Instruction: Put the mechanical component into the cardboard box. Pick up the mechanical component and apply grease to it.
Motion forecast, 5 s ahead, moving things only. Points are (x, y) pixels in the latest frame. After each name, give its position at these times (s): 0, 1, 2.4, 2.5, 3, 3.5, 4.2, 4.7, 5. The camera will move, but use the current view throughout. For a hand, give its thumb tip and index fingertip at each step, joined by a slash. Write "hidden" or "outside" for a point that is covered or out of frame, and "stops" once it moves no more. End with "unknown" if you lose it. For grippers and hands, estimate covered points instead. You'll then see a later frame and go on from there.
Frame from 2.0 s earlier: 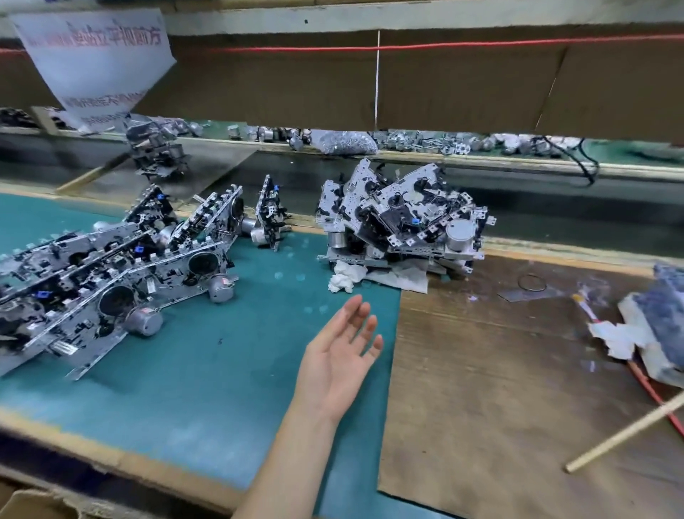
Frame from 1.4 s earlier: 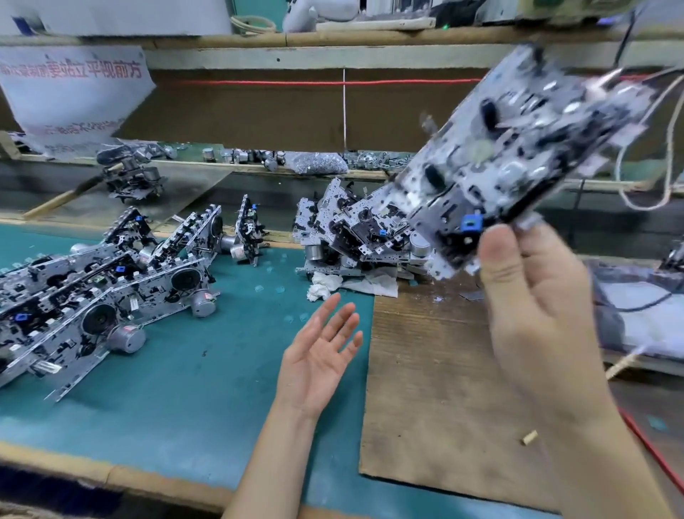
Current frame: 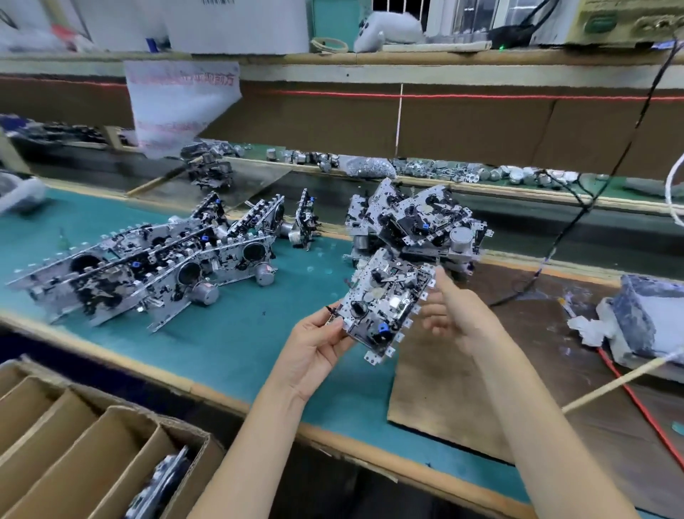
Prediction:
metal cassette mechanism: (385, 302) outside hidden hidden hidden hidden hidden hidden hidden
metal cassette mechanism: (182, 287) (182, 287) (183, 280) (189, 280) (234, 285) (410, 293) (375, 287) (383, 294) (385, 297)
black power cable with connector: (582, 212) (582, 212) (582, 212) (582, 212) (582, 212) (582, 212) (572, 220) (585, 230) (576, 222)
left hand: (347, 324)/(356, 306) outside (173, 283)/(147, 261) (164, 283)/(153, 266) (208, 276)/(208, 277) (367, 295)/(388, 302) (350, 299)/(365, 298) (355, 302)/(375, 296) (354, 300)/(375, 294)
right hand: (429, 273)/(418, 297) outside (296, 324)/(295, 330) (307, 323)/(305, 329) (310, 291)/(308, 293) (441, 267)/(433, 266) (394, 305)/(411, 308) (414, 296)/(407, 295) (443, 270)/(462, 297)

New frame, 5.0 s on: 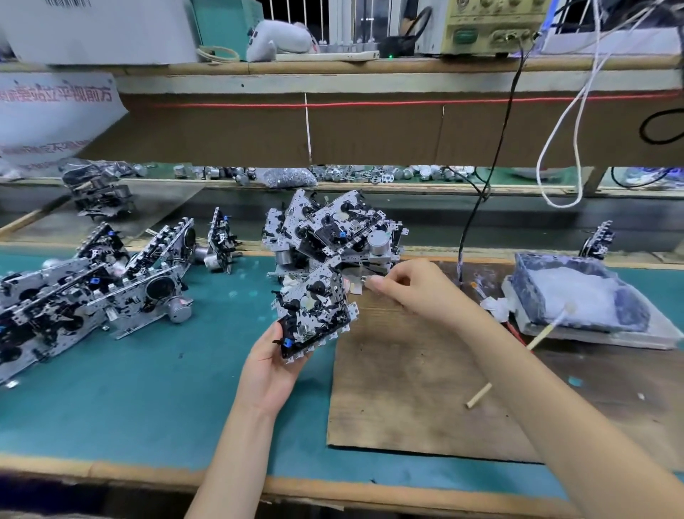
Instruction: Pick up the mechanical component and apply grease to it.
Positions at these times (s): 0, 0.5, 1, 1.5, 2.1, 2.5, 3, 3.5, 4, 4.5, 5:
right hand: (364, 277)/(386, 301) (369, 282)/(401, 304) (367, 287)/(397, 312) (368, 283)/(397, 309) (367, 285)/(399, 308) (367, 287)/(398, 308) (366, 287)/(392, 312) (369, 285)/(397, 310) (367, 287)/(390, 313) stops

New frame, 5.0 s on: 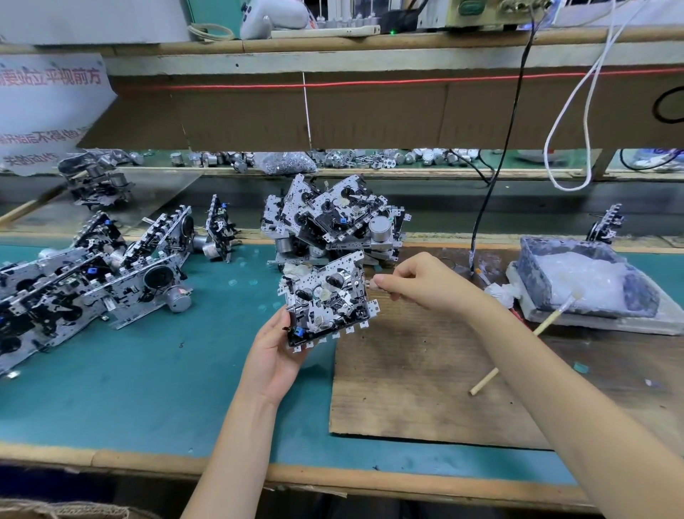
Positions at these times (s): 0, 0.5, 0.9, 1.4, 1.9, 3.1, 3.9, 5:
metal cassette mechanism: (327, 300) (326, 299) (320, 304) (327, 306) (348, 300) (363, 307) (362, 306) (356, 304)
wooden grease brush: (532, 335) (532, 335) (532, 335) (532, 335) (521, 351) (453, 285) (435, 286) (426, 289)
left hand: (292, 312)/(309, 297) (291, 310)/(307, 297) (297, 309)/(317, 297) (307, 309)/(326, 299) (307, 311)/(327, 305) (325, 310)/(342, 302) (327, 311)/(342, 298) (319, 310)/(333, 300)
right hand: (370, 275)/(395, 302) (369, 274)/(393, 300) (323, 345)/(316, 233) (329, 339)/(303, 255) (502, 328)/(503, 332) (418, 277)/(408, 285) (408, 278)/(390, 275) (384, 280)/(377, 280)

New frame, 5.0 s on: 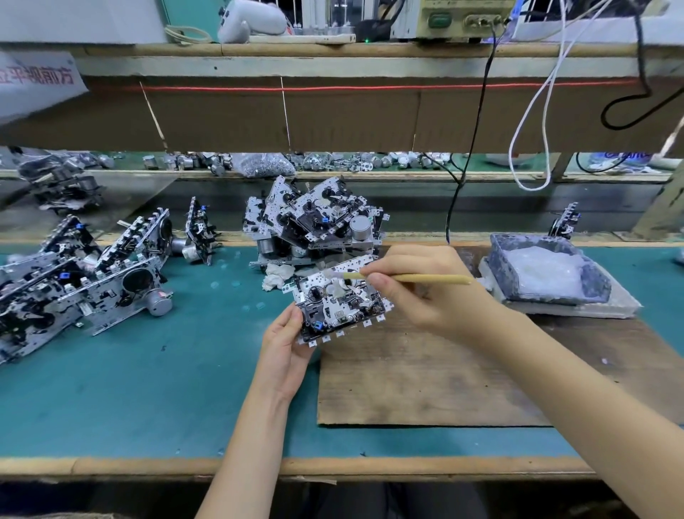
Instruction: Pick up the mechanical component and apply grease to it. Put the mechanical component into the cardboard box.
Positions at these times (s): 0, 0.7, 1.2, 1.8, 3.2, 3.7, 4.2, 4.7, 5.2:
metal cassette mechanism: (340, 300) (336, 301) (335, 301) (339, 300) (340, 281) hidden hidden hidden hidden
wooden grease brush: (406, 277) (392, 299) (390, 302) (411, 289) (493, 326) stops
right hand: (367, 272)/(360, 274) (371, 296)/(362, 293) (372, 300)/(361, 298) (390, 286)/(378, 277) (322, 309)/(316, 300) unknown

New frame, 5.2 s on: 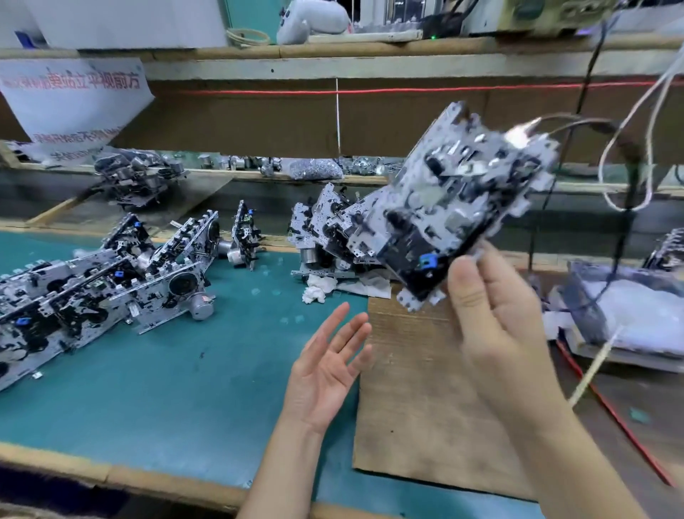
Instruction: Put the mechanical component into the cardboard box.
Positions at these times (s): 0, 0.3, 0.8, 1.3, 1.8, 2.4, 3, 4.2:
metal cassette mechanism: hidden (384, 310) (387, 321) (393, 329) (201, 373) outside outside hidden
metal cassette mechanism: (171, 295) (171, 295) (171, 295) (171, 295) (171, 295) (171, 295) (171, 295) (212, 284)
black power cable with connector: hidden (483, 194) (538, 214) (511, 211) (452, 309) stops

